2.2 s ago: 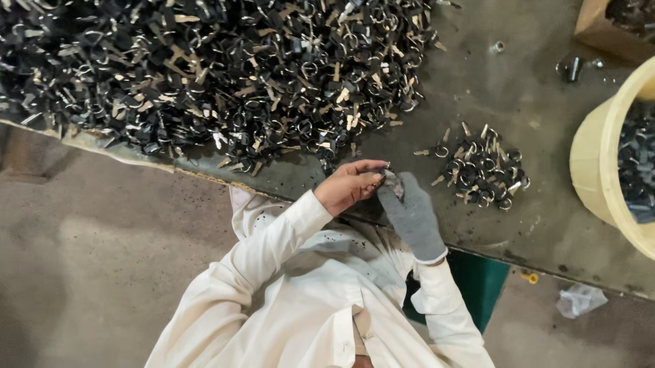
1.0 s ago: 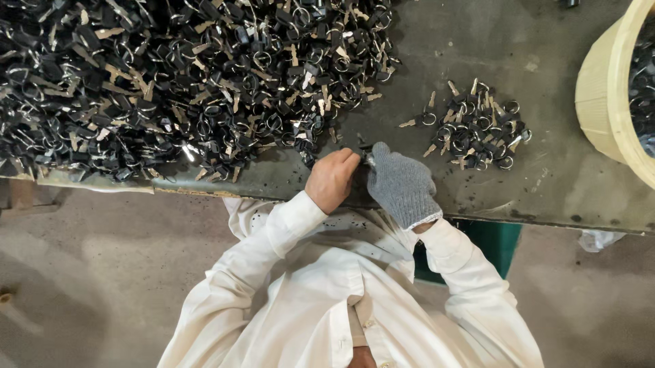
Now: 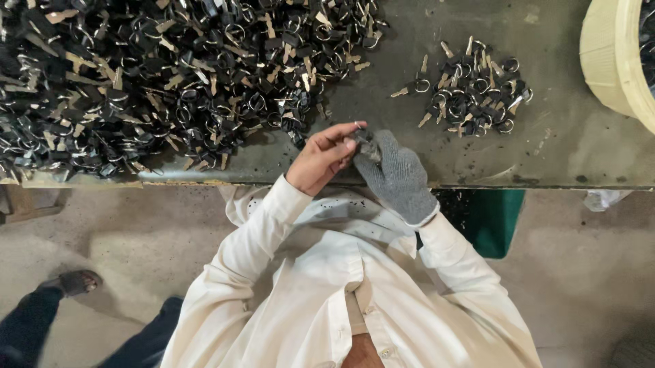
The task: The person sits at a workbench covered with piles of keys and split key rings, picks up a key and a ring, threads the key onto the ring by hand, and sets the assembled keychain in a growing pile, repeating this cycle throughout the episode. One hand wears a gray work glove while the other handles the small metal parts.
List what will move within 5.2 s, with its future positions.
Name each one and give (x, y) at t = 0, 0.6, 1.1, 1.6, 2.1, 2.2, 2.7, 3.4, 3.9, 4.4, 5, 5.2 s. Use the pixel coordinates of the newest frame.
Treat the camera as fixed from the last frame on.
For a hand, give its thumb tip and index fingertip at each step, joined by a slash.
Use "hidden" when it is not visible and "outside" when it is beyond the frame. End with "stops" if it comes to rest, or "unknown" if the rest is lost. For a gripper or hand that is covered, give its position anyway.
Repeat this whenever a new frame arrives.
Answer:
cloth-wrapped blade tool: (369, 149) (381, 143) (367, 143) (393, 132) (359, 139) (360, 143) (358, 143) (356, 143) (353, 150) (352, 147) (384, 139) (383, 140)
black-headed keys on a ring: (359, 135) (402, 117) hidden hidden hidden hidden hidden hidden hidden hidden hidden hidden
black-headed keys on a ring: hidden (291, 123) (343, 144) (353, 142) (353, 125) (353, 124) (354, 126) (351, 126) (349, 125) (352, 123) (360, 141) (358, 147)
left hand: (351, 145)/(361, 123) (290, 156)/(306, 132) (345, 154)/(342, 137) (351, 156)/(349, 126) (339, 144)/(339, 133) (340, 144)/(340, 135) (336, 143)/(341, 136) (334, 149)/(338, 138) (333, 146)/(336, 125) (334, 146)/(346, 120) (344, 154)/(355, 132) (352, 153)/(356, 136)
right hand: (359, 157)/(374, 138) (375, 141)/(384, 123) (355, 158)/(364, 128) (377, 128)/(392, 116) (353, 146)/(367, 138) (356, 149)/(367, 138) (363, 150)/(374, 143) (354, 146)/(365, 138) (357, 152)/(366, 139) (348, 153)/(358, 138) (366, 151)/(381, 129) (367, 155)/(377, 128)

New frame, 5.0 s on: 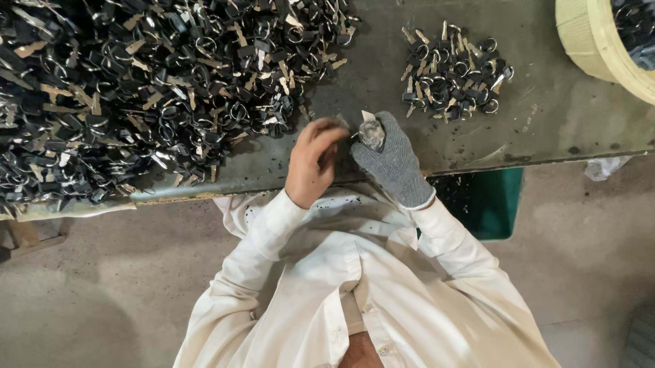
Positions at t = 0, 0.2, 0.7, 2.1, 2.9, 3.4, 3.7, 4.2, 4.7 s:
cloth-wrapped blade tool: (372, 133) (371, 134) (345, 140) (353, 146) (350, 135) (338, 137) (347, 137) (376, 105) (368, 123)
black-headed keys on a ring: (348, 138) (347, 145) (337, 126) (339, 133) (332, 122) (330, 120) (331, 118) (386, 79) hidden
black-headed keys on a ring: hidden hidden hidden hidden hidden hidden hidden (289, 110) (334, 125)
left hand: (333, 153)/(342, 130) (341, 151)/(344, 133) (324, 149)/(326, 136) (335, 147)/(338, 125) (324, 142)/(320, 128) (324, 140)/(319, 132) (326, 140)/(325, 129) (291, 121)/(284, 106) (333, 134)/(330, 125)
right hand: (356, 148)/(368, 124) (357, 152)/(364, 123) (344, 143)/(352, 133) (341, 154)/(352, 138) (343, 142)/(360, 133) (335, 147)/(350, 134) (339, 143)/(354, 129) (361, 120)/(370, 102) (357, 133)/(368, 111)

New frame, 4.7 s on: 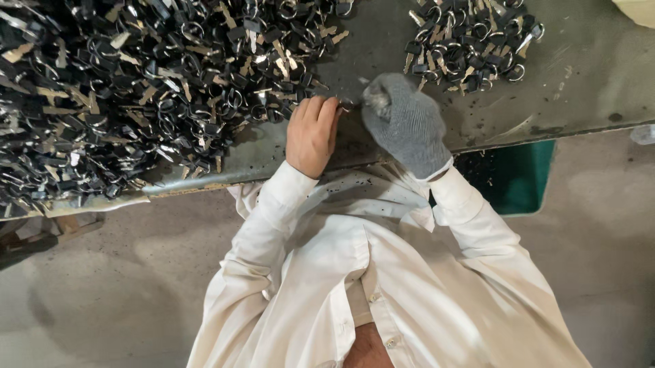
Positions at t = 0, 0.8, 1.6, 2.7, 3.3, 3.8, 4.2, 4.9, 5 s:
cloth-wrapped blade tool: (377, 100) (348, 114) (372, 111) (356, 116) (355, 119) (353, 122) (346, 121) (345, 130) (342, 128)
black-headed keys on a ring: (340, 104) (343, 99) (349, 115) (345, 96) (343, 102) (341, 104) (340, 106) stops
left hand: (340, 114)/(336, 105) (327, 126)/(328, 110) (340, 127)/(344, 113) (335, 124)/(336, 107) (329, 127)/(333, 115) (331, 129)/(330, 117) (331, 133)/(332, 122) (327, 135)/(335, 114) (326, 135)/(334, 113)
right hand: (365, 112)/(376, 88) (348, 127)/(357, 108) (354, 129)/(368, 97) (353, 123)/(364, 111) (353, 131)/(364, 119) (352, 126)/(365, 116) (350, 127)/(358, 116) (347, 139)/(355, 119) (343, 138)/(350, 117)

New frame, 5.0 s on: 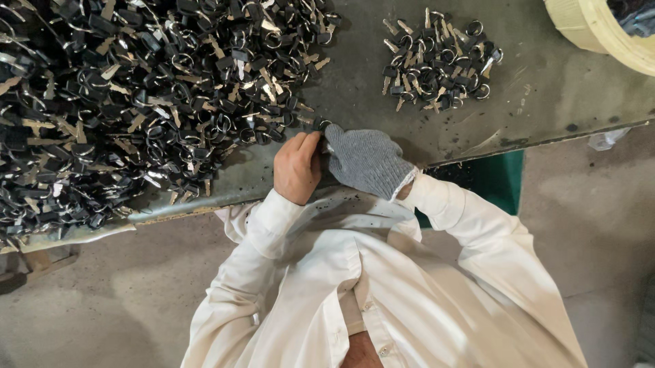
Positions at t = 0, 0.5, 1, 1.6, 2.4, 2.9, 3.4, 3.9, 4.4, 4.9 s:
cloth-wrapped blade tool: (327, 147) (331, 150) (343, 131) (342, 136) (322, 140) (344, 136) (367, 102) (381, 100) (323, 133) (308, 135)
black-headed keys on a ring: (321, 128) (318, 126) (316, 130) (318, 121) (319, 118) (326, 135) (393, 76) (402, 63) hidden hidden
black-headed keys on a ring: hidden hidden hidden hidden hidden hidden (275, 121) (286, 120) (307, 128) (296, 133)
left hand: (312, 155)/(319, 134) (313, 149)/(316, 132) (322, 147)/(315, 130) (314, 145)/(314, 127) (309, 151)/(317, 124) (331, 144)/(331, 118) (280, 143)/(279, 120) (284, 135)/(286, 112) (304, 137)/(300, 126) (294, 143)/(292, 136)
right hand: (329, 157)/(334, 136) (335, 160)/(341, 143) (334, 144)/(343, 121) (341, 140)/(348, 117) (324, 149)/(330, 130) (338, 146)/(345, 134) (356, 118)/(369, 92) (371, 108)/(382, 89) (333, 144)/(337, 119) (322, 141)/(326, 118)

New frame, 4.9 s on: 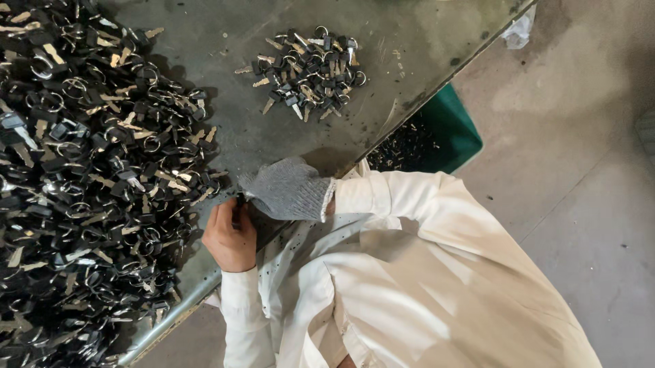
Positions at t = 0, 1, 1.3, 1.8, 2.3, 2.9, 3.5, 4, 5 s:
cloth-wrapped blade tool: (248, 194) hidden hidden (244, 195) (248, 196) (253, 197) (269, 176) (266, 190) (284, 174)
black-headed keys on a ring: (238, 197) (238, 184) (240, 184) (234, 190) (246, 188) (239, 189) (261, 196) (250, 184) (251, 186)
left hand: (241, 207)/(236, 202) (239, 206)/(230, 191) (239, 207)/(235, 194) (238, 206)/(227, 191) (243, 208)/(237, 191) (244, 205)/(231, 183) (265, 205)/(259, 190) (257, 206)/(247, 197) (246, 200)/(239, 178)
right hand: (263, 192)/(255, 172) (255, 198)/(249, 178) (255, 198)/(250, 178) (255, 198)/(251, 178) (257, 203)/(254, 184) (258, 207)/(261, 186) (269, 200)/(257, 173) (266, 196)/(267, 176) (281, 194)/(284, 168)

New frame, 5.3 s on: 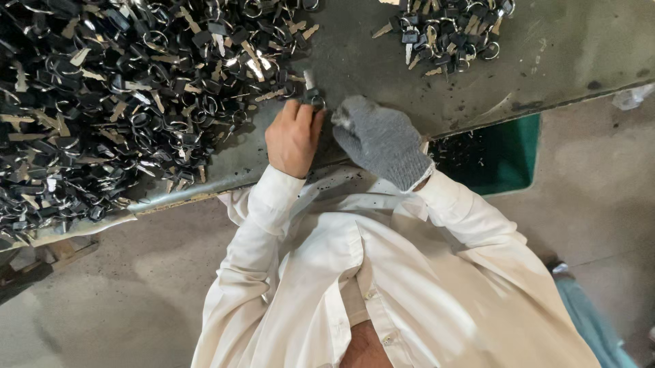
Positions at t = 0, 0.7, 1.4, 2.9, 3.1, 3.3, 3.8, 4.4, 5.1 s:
cloth-wrapped blade tool: (342, 120) (325, 126) (366, 93) (323, 121) (324, 120) (325, 119) (325, 126) (325, 135) (327, 125)
black-headed keys on a ring: (314, 99) (313, 107) hidden (407, 72) stops
black-headed keys on a ring: hidden hidden (281, 89) (315, 109) stops
left hand: (321, 113)/(312, 111) (310, 133)/(308, 123) (283, 117)/(294, 87) (309, 130)/(305, 123) (306, 133)/(304, 124) (305, 125)/(297, 116) (304, 129)/(302, 121) (306, 130)/(304, 114) (307, 129)/(302, 114)
right hand: (335, 130)/(347, 109) (325, 138)/(336, 118) (356, 108)/(367, 86) (326, 132)/(333, 112) (321, 133)/(327, 113) (325, 131)/(331, 112) (322, 137)/(328, 118) (326, 139)/(331, 119) (324, 136)/(335, 116)

